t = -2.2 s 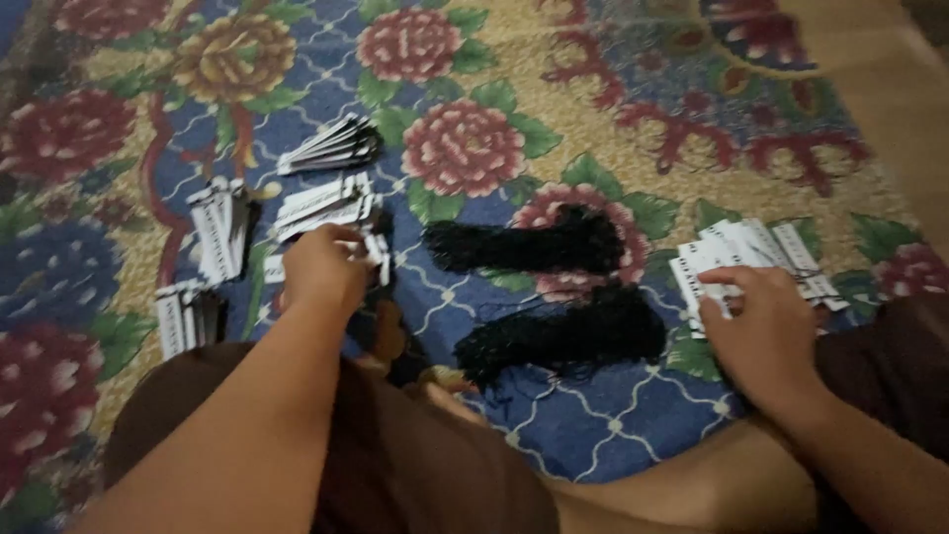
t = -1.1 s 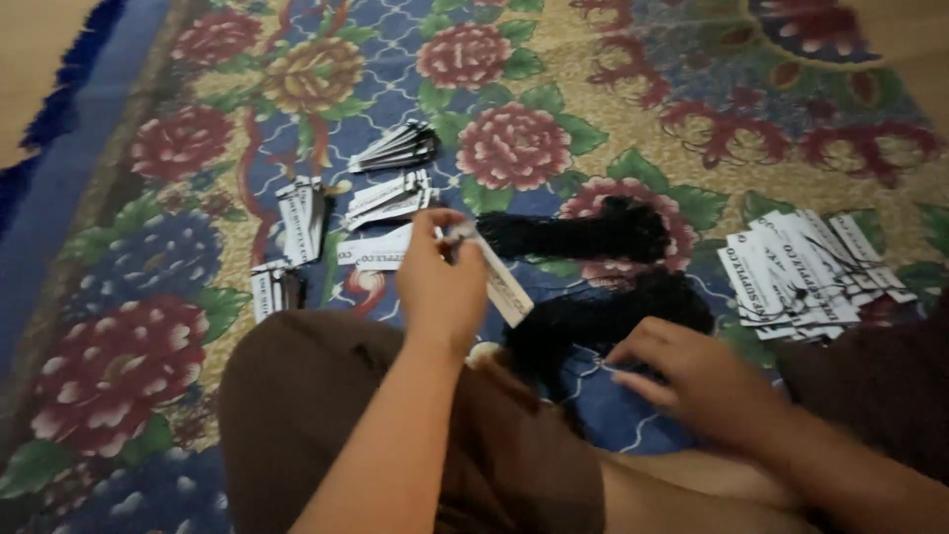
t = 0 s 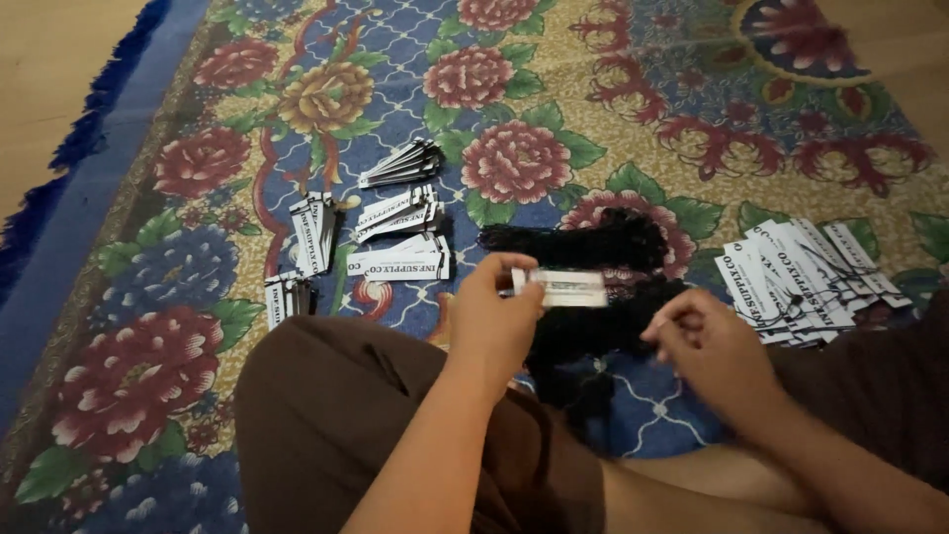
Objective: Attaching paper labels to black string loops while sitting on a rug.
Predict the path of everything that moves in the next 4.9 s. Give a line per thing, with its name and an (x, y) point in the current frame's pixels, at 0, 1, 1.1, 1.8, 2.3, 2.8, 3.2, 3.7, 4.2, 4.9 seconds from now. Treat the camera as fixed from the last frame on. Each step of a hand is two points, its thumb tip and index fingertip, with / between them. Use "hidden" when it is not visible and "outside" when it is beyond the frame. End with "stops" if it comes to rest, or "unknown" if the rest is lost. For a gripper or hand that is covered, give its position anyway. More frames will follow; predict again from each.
white printed paper label: (564, 288) (655, 340) (654, 338) (717, 382) (688, 406) (652, 335) (721, 367) (702, 347) (637, 330) (641, 358)
black string loop: (647, 341) (630, 362) (633, 361) (653, 383) (650, 378) (624, 351) (657, 378) (649, 374) (623, 354) (643, 357)
left hand: (534, 290)/(536, 268) (622, 341)/(625, 345) (621, 347)/(622, 343) (654, 368)/(648, 369) (639, 380)/(624, 365) (612, 336)/(602, 335) (654, 339)/(645, 323) (639, 332)/(627, 315) (605, 324)/(603, 307) (629, 365)/(644, 352)
right hand: (663, 331)/(664, 328) (653, 379)/(640, 370) (650, 380)/(639, 373) (697, 358)/(676, 336) (689, 356)/(674, 340) (654, 374)/(650, 357) (669, 414)/(646, 383) (659, 374)/(648, 361) (653, 367)/(635, 367) (662, 371)/(659, 354)

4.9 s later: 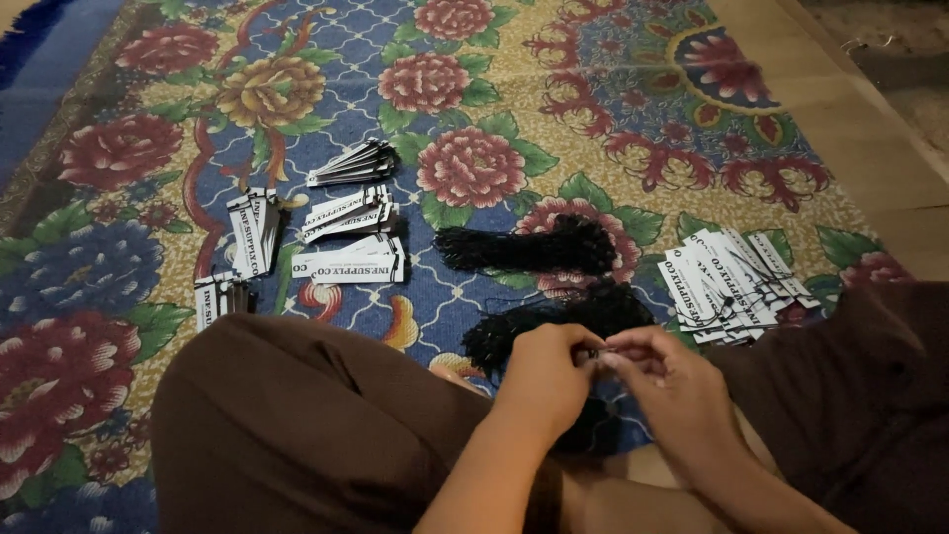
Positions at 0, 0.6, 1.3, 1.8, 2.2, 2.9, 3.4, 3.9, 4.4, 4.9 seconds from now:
white printed paper label: (596, 356) (637, 332) (716, 267) (698, 256) (698, 256) hidden hidden hidden hidden hidden
white printed paper label: (354, 268) (354, 268) (354, 268) hidden hidden (443, 273) (488, 283) (524, 323) stops
left hand: (584, 364)/(597, 351) (600, 352)/(597, 344) (578, 342)/(567, 325) (378, 267)/(379, 258) (375, 257)/(368, 252) (432, 247)/(420, 231) (471, 250)/(455, 235) (509, 290)/(498, 273) stops
right hand: (613, 369)/(609, 353) (626, 344)/(611, 360) (712, 299)/(722, 287) (698, 288)/(723, 258) (676, 282)/(684, 251) (593, 380)/(583, 360) (598, 358)/(599, 354) (589, 361)/(595, 361) (579, 371)/(583, 360) (586, 367)/(583, 360)

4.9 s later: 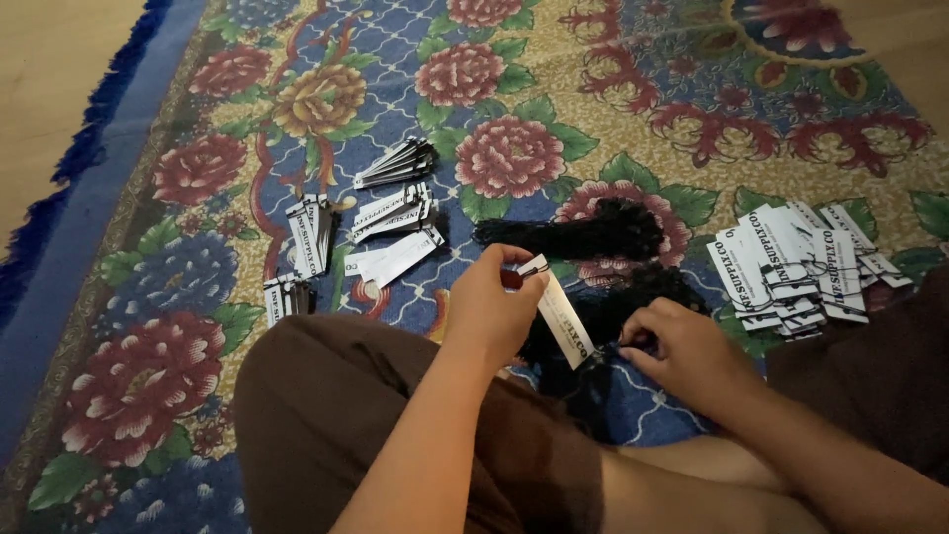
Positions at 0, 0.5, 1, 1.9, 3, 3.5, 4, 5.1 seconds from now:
white printed paper label: (559, 313) (583, 326) (630, 345) (651, 328) (654, 309) (663, 371) (713, 335) (644, 300)
black string loop: (611, 350) (652, 331) (642, 339) (625, 358) (638, 348) (658, 347) (696, 337) (629, 327)
left hand: (544, 279)/(529, 265) (563, 294)/(564, 273) (609, 341)/(599, 346) (616, 326)/(601, 307) (625, 317)/(599, 294) (639, 375)/(640, 348) (663, 346)/(671, 329) (618, 327)/(609, 311)
right hand: (632, 352)/(629, 345) (657, 339)/(667, 328) (660, 356)/(652, 343) (653, 380)/(637, 370) (665, 362)/(639, 366) (683, 341)/(665, 350) (751, 345)/(724, 326) (643, 348)/(621, 354)

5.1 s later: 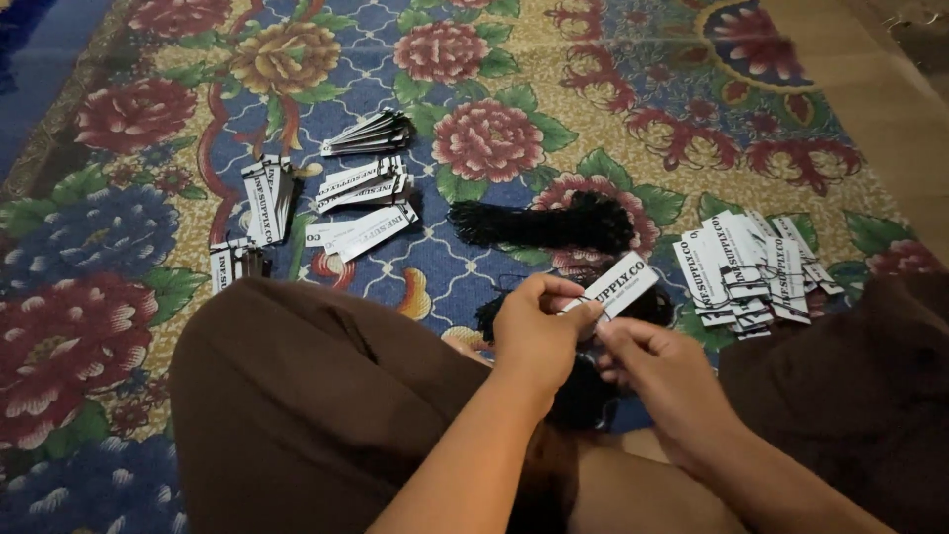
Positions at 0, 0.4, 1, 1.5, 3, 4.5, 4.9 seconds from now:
white printed paper label: (615, 289) (701, 234) (706, 248) (706, 248) hidden hidden hidden
white printed paper label: (375, 231) (375, 231) (375, 231) (385, 214) (476, 248) (644, 326) (675, 336)
black string loop: hidden hidden hidden hidden (649, 322) (622, 347) (642, 360)
left hand: (591, 313)/(583, 298) (609, 321)/(603, 302) (448, 253)/(431, 232) (377, 242)/(378, 218) (447, 230)/(448, 194) (608, 320)/(605, 317) (636, 338)/(632, 344)
right hand: (610, 335)/(588, 341) (727, 262)/(719, 262) (730, 273)/(730, 250) (708, 275)/(705, 250) (664, 327)/(663, 316) (647, 345)/(628, 336) (646, 336)/(619, 294)

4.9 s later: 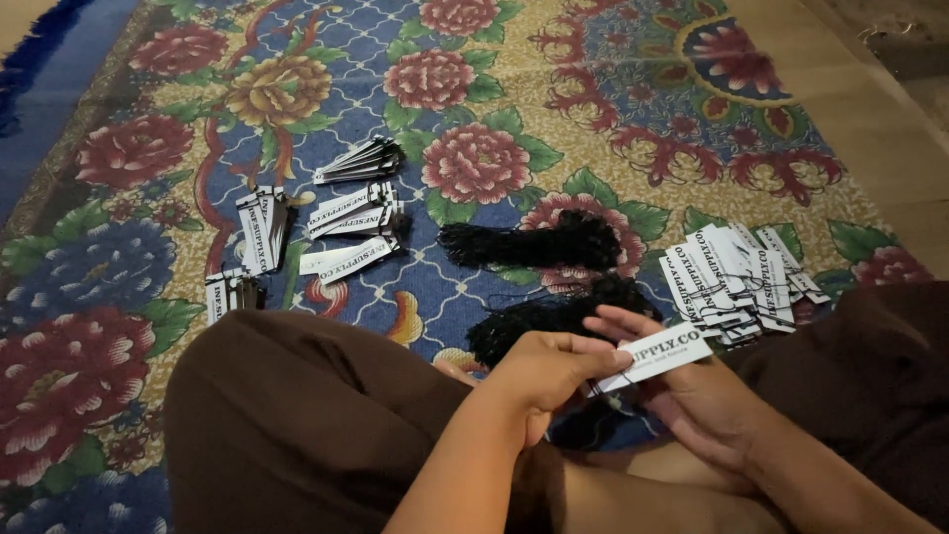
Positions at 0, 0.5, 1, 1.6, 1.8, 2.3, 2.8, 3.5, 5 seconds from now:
white printed paper label: (652, 357) (563, 303) (624, 370) (632, 314) (601, 326) (628, 315) (605, 307) (701, 250) hidden
white printed paper label: (357, 260) (357, 260) (357, 260) (357, 260) (357, 260) (357, 260) (357, 260) (372, 233) (375, 192)
black string loop: (626, 380) (565, 358) (609, 345) (614, 337) (591, 341) (608, 336) (601, 329) hidden hidden
left hand: (618, 359)/(615, 365) (550, 313)/(540, 307) (598, 367)/(597, 354) (600, 322)/(600, 311) (583, 334)/(578, 323) (597, 350)/(604, 331) (598, 352)/(590, 324) (375, 256)/(368, 248) (366, 214)/(354, 208)
right hand: (629, 356)/(604, 313) (605, 367)/(579, 374) (618, 336)/(614, 343) (623, 348)/(599, 358) (601, 361)/(594, 389) (624, 347)/(597, 353) (628, 335)/(611, 342) (708, 279)/(719, 267) (591, 367)/(585, 351)

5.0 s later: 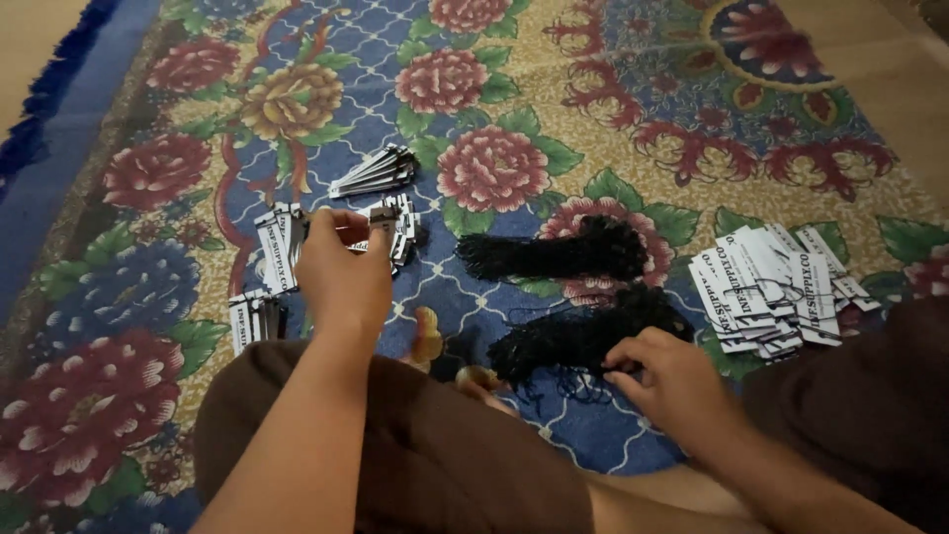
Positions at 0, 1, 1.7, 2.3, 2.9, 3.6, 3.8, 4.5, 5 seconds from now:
white printed paper label: (380, 218) (622, 430) (620, 426) (619, 430) (622, 410) (621, 398) (613, 392) (667, 380) (685, 398)
black string loop: (602, 369) (643, 353) (678, 343) (642, 362) (643, 367) (623, 379) (619, 384) (633, 399) (648, 408)
left hand: (375, 235)/(362, 229) (595, 412)/(592, 396) (595, 396)/(588, 391) (591, 400)/(586, 392) (600, 407)/(589, 406) (596, 383)/(601, 398) (608, 361)/(599, 404) (627, 381)/(627, 385) (640, 391)/(642, 394)
right hand: (618, 384)/(611, 367) (673, 357)/(646, 333) (704, 350)/(686, 346) (664, 369)/(657, 360) (663, 374)/(681, 367) (647, 394)/(619, 372) (637, 410)/(624, 394) (670, 378)/(644, 368) (655, 395)/(616, 362)

